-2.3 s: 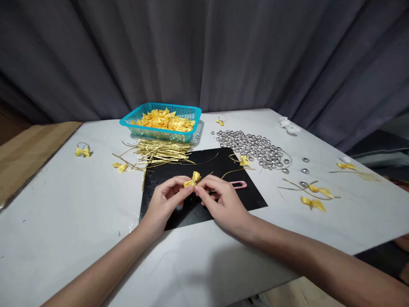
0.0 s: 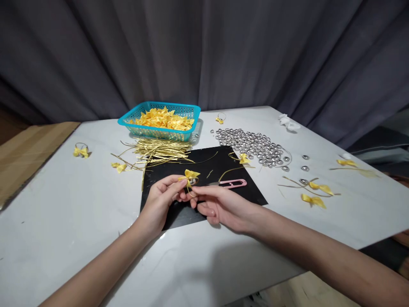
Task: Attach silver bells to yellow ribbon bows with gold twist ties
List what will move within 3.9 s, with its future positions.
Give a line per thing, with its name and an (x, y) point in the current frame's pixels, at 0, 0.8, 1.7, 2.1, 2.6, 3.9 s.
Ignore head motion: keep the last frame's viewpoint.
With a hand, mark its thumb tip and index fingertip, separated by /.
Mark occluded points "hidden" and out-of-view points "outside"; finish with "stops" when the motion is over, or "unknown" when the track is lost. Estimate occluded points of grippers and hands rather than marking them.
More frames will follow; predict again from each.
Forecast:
right hand: (191, 190)/(189, 200) (190, 190)/(193, 199) (195, 186)/(196, 190) (194, 187)/(190, 191) (190, 187)/(191, 188) (188, 186)/(192, 191)

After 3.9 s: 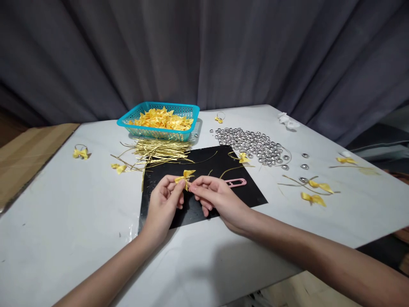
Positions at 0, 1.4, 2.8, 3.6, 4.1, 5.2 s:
yellow ribbon bow with silver bell and gold twist tie: (186, 177) (189, 186) (191, 184) (190, 183) (189, 183) (190, 178)
left hand: (188, 179)/(184, 184) (194, 192)/(191, 195) (187, 193)/(189, 197) (186, 193)/(188, 198) (186, 193)/(188, 195) (190, 184)/(188, 185)
right hand: (187, 186)/(192, 191) (191, 184)/(194, 189) (192, 185)/(201, 188) (192, 185)/(198, 188) (192, 184)/(198, 188) (187, 186)/(189, 197)

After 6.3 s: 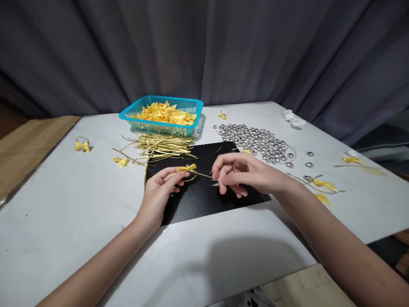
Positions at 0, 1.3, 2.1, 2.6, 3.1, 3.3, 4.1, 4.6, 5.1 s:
yellow ribbon bow with silver bell and gold twist tie: (187, 169) (193, 172) (196, 173) (196, 176) (195, 176) (197, 175) (195, 175) (196, 176) (193, 174)
left hand: (186, 170)/(185, 170) (194, 174)/(193, 174) (196, 178)/(195, 177) (196, 177)/(195, 180) (196, 179)/(195, 177) (196, 176)/(196, 178) (196, 182)/(196, 176) (196, 178)/(195, 176) (196, 174)/(193, 175)
right hand: (220, 180)/(215, 177) (192, 180)/(196, 178) (192, 182)/(197, 179) (197, 181)/(197, 182) (197, 182)/(197, 181) (198, 180)/(198, 180) (199, 181)/(196, 181) (199, 183)/(194, 184) (196, 176)/(195, 190)

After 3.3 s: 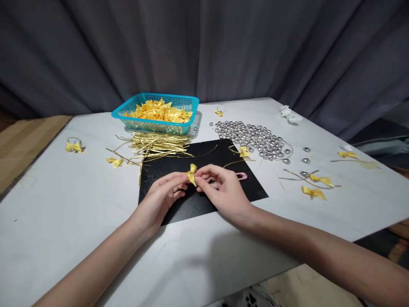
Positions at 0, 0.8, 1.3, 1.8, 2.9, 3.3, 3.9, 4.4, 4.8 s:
yellow ribbon bow with silver bell and gold twist tie: (192, 174) (190, 174) (191, 175) (188, 173) (187, 175) (188, 178) (184, 179) (186, 179) (188, 180)
left hand: (191, 175)/(191, 177) (191, 181)/(192, 175) (191, 177)/(191, 176) (191, 173)/(188, 174) (191, 177)/(186, 176) (192, 182)/(186, 181) (189, 183)/(180, 182) (193, 185)/(186, 181) (195, 186)/(190, 184)
right hand: (194, 179)/(194, 180) (195, 180)/(192, 181) (194, 182)/(190, 183) (191, 175)/(190, 189) (188, 179)/(193, 180) (190, 181)/(191, 183) (186, 183)/(187, 186) (189, 178)/(192, 185) (189, 177)/(189, 181)

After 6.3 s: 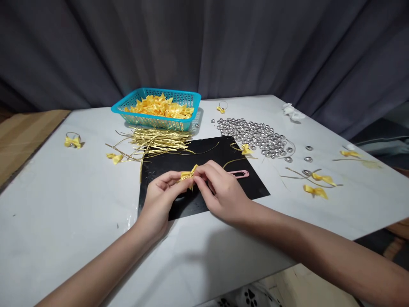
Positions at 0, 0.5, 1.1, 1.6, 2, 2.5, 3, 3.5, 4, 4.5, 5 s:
left hand: (194, 177)/(190, 176) (196, 179)/(194, 175) (191, 174)/(186, 173) (190, 172)/(186, 168) (193, 180)/(188, 178) (190, 177)/(185, 175) (189, 176)/(184, 176) (194, 182)/(187, 182) (191, 176)/(184, 176) stops
right hand: (197, 178)/(194, 182) (199, 177)/(193, 179) (195, 181)/(190, 183) (192, 178)/(193, 181) (193, 179)/(195, 181) (187, 183)/(189, 186) (189, 179)/(189, 181) (192, 179)/(194, 182) (183, 185)/(190, 184) (183, 188)/(189, 184) (188, 180)/(193, 182)

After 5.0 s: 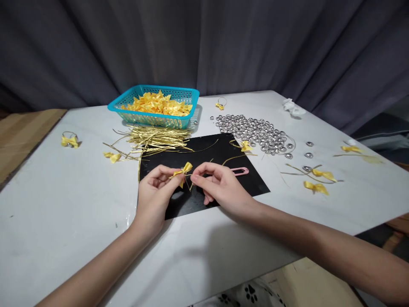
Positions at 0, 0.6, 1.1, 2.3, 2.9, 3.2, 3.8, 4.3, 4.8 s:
yellow ribbon bow with silver bell and gold twist tie: (183, 172) (184, 172) (184, 169) (181, 167) (183, 168) (182, 166) (186, 167) (194, 177) (191, 169)
left hand: (186, 173)/(179, 174) (186, 173)/(180, 175) (187, 173)/(181, 172) (184, 169)/(178, 168) (184, 170)/(180, 170) (182, 168)/(179, 169) (185, 167)/(183, 168) (198, 181)/(194, 188) (190, 171)/(189, 170)
right hand: (186, 178)/(192, 180) (185, 183)/(187, 183) (189, 179)/(190, 181) (185, 182)/(189, 165) (195, 184)/(188, 184) (192, 171)/(187, 175) (190, 174)/(192, 174) (198, 164)/(194, 172) (195, 175)/(197, 185)

